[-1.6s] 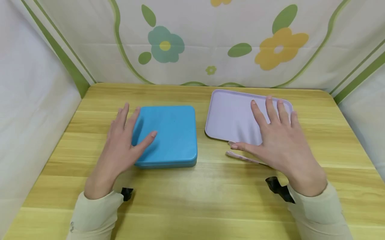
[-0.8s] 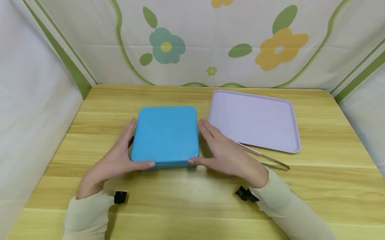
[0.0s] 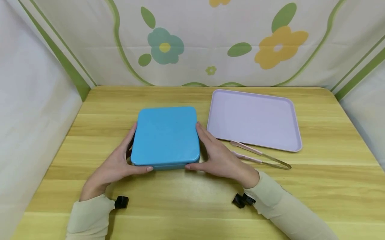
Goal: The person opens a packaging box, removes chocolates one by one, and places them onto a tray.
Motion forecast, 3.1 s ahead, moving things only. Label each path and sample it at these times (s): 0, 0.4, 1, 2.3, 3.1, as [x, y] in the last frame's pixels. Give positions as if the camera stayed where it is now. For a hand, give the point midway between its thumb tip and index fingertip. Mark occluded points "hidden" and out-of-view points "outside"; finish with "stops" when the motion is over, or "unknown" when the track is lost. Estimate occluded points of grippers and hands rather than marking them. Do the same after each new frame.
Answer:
left hand: [142, 145] [142, 145] [142, 145] [139, 139] [134, 131]
right hand: [191, 145] [190, 145] [190, 145] [190, 139] [190, 134]

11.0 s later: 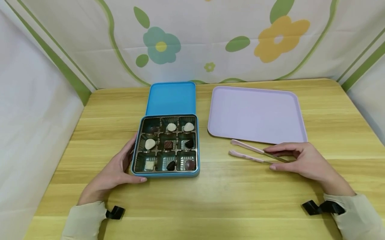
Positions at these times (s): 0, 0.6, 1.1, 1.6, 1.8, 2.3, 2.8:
pink-tipped metal tongs: [263, 156] [262, 156] [261, 153] [250, 133] [238, 125] [212, 117] [205, 118]
right hand: [270, 159] [265, 160] [263, 156] [252, 136] [240, 128] [212, 118] [204, 120]

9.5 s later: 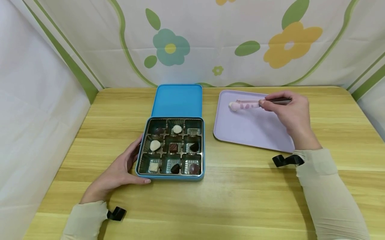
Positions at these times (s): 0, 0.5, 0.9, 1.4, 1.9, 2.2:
pink-tipped metal tongs: [260, 103] [253, 101] [253, 98] [246, 103] [226, 127] [224, 129]
right hand: [264, 100] [258, 99] [258, 96] [251, 100] [229, 124] [226, 128]

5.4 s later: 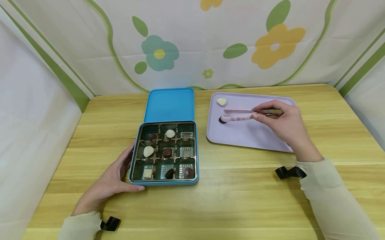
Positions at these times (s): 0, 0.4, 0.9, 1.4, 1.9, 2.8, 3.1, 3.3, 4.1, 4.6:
pink-tipped metal tongs: [252, 115] [249, 115] [249, 116] [242, 120] [222, 145] [205, 145] [213, 143] [208, 147] [212, 145] [246, 126]
round brown chocolate: [189, 173] [189, 173] [189, 173] [189, 173] [189, 173] [189, 173] [189, 173] [189, 173] [186, 163] [209, 136]
right hand: [256, 112] [252, 113] [252, 113] [246, 117] [226, 144] [208, 145] [216, 142] [209, 148] [215, 146] [254, 127]

